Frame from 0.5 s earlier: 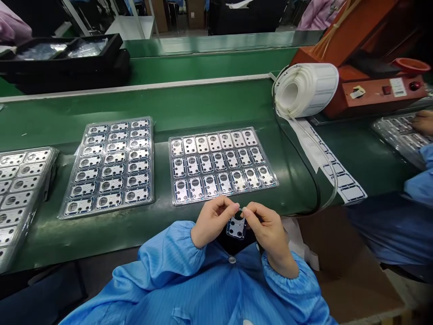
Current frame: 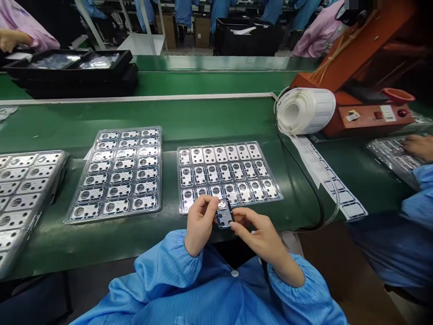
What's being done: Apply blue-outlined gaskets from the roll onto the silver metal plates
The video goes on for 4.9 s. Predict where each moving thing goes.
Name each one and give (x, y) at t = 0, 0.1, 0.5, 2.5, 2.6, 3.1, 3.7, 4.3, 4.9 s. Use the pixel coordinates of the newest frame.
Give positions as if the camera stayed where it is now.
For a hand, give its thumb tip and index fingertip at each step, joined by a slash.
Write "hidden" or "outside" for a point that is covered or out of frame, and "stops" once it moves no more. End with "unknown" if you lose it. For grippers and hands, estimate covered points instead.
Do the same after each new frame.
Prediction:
silver metal plate with blue gasket: (224, 214) (218, 211) (191, 191) (186, 155) stops
white backing strip of gaskets: (347, 201) (347, 201) (347, 201) (385, 229) (393, 228) (384, 216) (387, 224) (370, 218) (349, 202)
thin blue-outlined gasket: hidden hidden hidden hidden hidden (375, 224) (383, 235) (347, 240) (299, 247)
left hand: (219, 198)/(219, 207) (212, 196)/(212, 206) (189, 185)/(191, 179) (359, 246)/(363, 221) (362, 235)/(375, 222) (361, 223)/(363, 221) (383, 244)/(364, 222) (383, 258)/(357, 233) (208, 171)/(207, 164)
right hand: (232, 222)/(229, 219) (225, 217)/(223, 216) (218, 209)/(216, 206) (371, 244)/(375, 228) (374, 241)/(378, 224) (388, 233)/(388, 222) (406, 249)/(398, 255) outside (309, 264)/(312, 264)

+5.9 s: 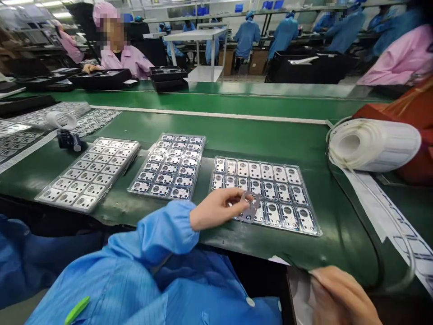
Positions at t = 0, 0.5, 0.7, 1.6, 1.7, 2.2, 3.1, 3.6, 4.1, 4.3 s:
silver metal plate: (248, 207) (265, 233) (263, 235) (266, 237) (266, 238) (266, 235) stops
thin blue-outlined gasket: (301, 269) (289, 238) (284, 242) (271, 245) (271, 246) (270, 245) (266, 240) stops
left hand: (251, 202)/(255, 200) (266, 225)/(267, 230) (265, 226)/(267, 231) (267, 229)/(269, 231) (266, 228)/(268, 231) stops
right hand: (305, 277)/(313, 275) (292, 247)/(290, 246) (286, 244)/(283, 248) (278, 248)/(276, 247) (276, 248)/(273, 247) (272, 252)/(274, 250) (269, 247)/(271, 246) stops

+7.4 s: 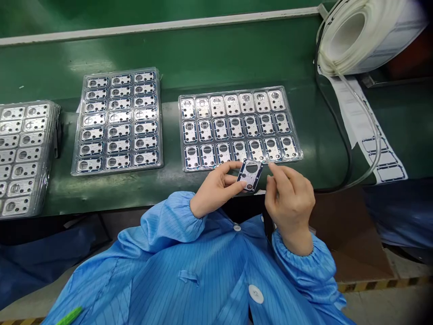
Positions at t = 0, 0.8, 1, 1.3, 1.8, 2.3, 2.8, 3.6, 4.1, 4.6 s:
silver metal plate: (250, 175) (253, 178) (255, 183) (249, 193) (244, 203) (198, 101) stops
white backing strip of gaskets: (384, 162) (384, 162) (384, 162) (384, 162) (384, 162) (384, 162) (384, 162) (369, 161) (424, 170) (418, 165)
thin blue-outlined gasket: (250, 177) (253, 179) (255, 184) (249, 195) (244, 204) (198, 103) stops
left hand: (252, 184)/(245, 167) (255, 188)/(249, 170) (258, 191)/(252, 174) (260, 184)/(254, 182) (257, 189)/(251, 195) (195, 88)/(198, 91) (223, 99)/(221, 94) (340, 214)/(337, 213) (401, 185)/(414, 158) (387, 170)/(396, 161)
right hand: (271, 181)/(267, 164) (259, 179)/(258, 188) (265, 176)/(258, 185) (258, 183)/(258, 198) (253, 188)/(251, 200) (275, 195)/(256, 193) (299, 196)/(276, 194) (376, 173)/(374, 170) (428, 186)/(431, 167) outside

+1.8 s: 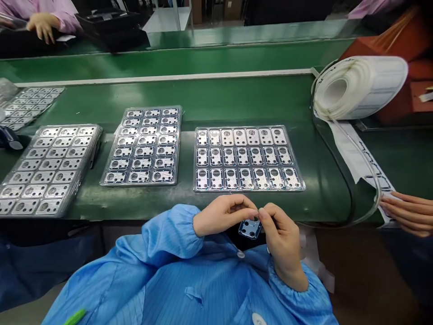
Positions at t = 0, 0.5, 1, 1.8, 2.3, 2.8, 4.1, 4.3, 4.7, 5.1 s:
silver metal plate: (250, 226) (213, 132) stops
white backing strip of gaskets: (379, 182) (379, 182) (379, 182) (376, 198) (420, 211) (410, 206) (393, 204) stops
thin blue-outlined gasket: (250, 227) (213, 133) stops
thin blue-outlined gasket: hidden hidden hidden hidden (426, 216) (420, 213) hidden hidden (293, 213) (283, 212)
left hand: (261, 213)/(256, 218) (212, 122)/(214, 124) (234, 134)/(232, 129) (348, 250)/(346, 249) (410, 226)/(419, 199) (393, 209)/(402, 201) (361, 204)/(358, 193) (270, 147)/(269, 139) (227, 143)/(227, 125) (226, 142)/(225, 125)
right hand: (258, 212)/(256, 223) (279, 221)/(261, 218) (304, 225)/(282, 222) (389, 212)/(388, 208) outside outside unknown

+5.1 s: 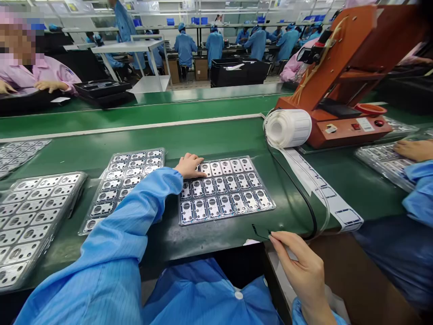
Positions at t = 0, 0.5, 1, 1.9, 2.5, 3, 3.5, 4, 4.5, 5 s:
silver metal plate: (204, 170) (205, 161) (242, 226) (245, 226) (245, 226) (245, 225) (244, 224) (243, 221) (241, 218) (243, 221)
thin blue-outlined gasket: (261, 233) (258, 230) (262, 227) (246, 230) (246, 229) (246, 228) (243, 227) stops
left hand: (207, 175)/(205, 160) (207, 164)/(207, 159) (243, 221)/(243, 223) (244, 224)/(248, 223) (244, 225)/(248, 224) (243, 225)/(248, 224) (241, 223)/(247, 223) (247, 228)/(243, 222) stops
right hand: (275, 240)/(271, 237) (272, 236)/(267, 233) (264, 233)/(263, 231) (252, 236)/(251, 235) (253, 236)/(251, 235) (253, 236)/(251, 235) (251, 236)/(249, 234) (253, 240)/(245, 230) (251, 243)/(243, 226) (257, 240)/(248, 229)

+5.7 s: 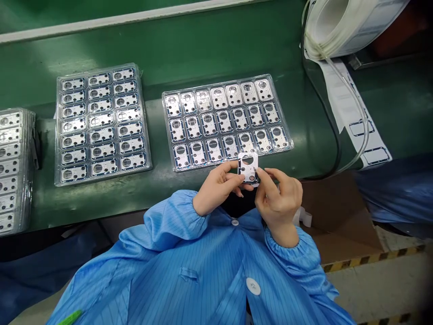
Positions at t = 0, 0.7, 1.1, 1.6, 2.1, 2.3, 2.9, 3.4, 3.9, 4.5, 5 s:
silver metal plate: (248, 168) (257, 176) (259, 179) (260, 179) (258, 177) (258, 177) (255, 173) (259, 180) (259, 181) (261, 182) (262, 189)
thin blue-outlined gasket: (248, 172) (257, 177) (259, 179) (260, 180) (258, 178) (258, 178) (256, 182) (259, 181) (259, 182) (261, 182) (262, 190)
left hand: (252, 176)/(251, 167) (260, 185)/(258, 172) (260, 188)/(262, 170) (257, 189)/(261, 169) (256, 186)/(259, 168) (254, 186)/(258, 168) (252, 182)/(257, 168) (255, 187)/(260, 172) (257, 188)/(261, 173) (257, 189)/(263, 174) (259, 194)/(268, 190)
right hand: (265, 184)/(254, 171) (270, 175)/(260, 183) (269, 177)/(266, 183) (271, 176)/(273, 169) (268, 175)/(271, 166) (268, 174)/(269, 168) (266, 184)/(267, 185) (273, 175)/(273, 172) (271, 175)/(275, 170) (273, 174)/(270, 184) (262, 174)/(262, 182)

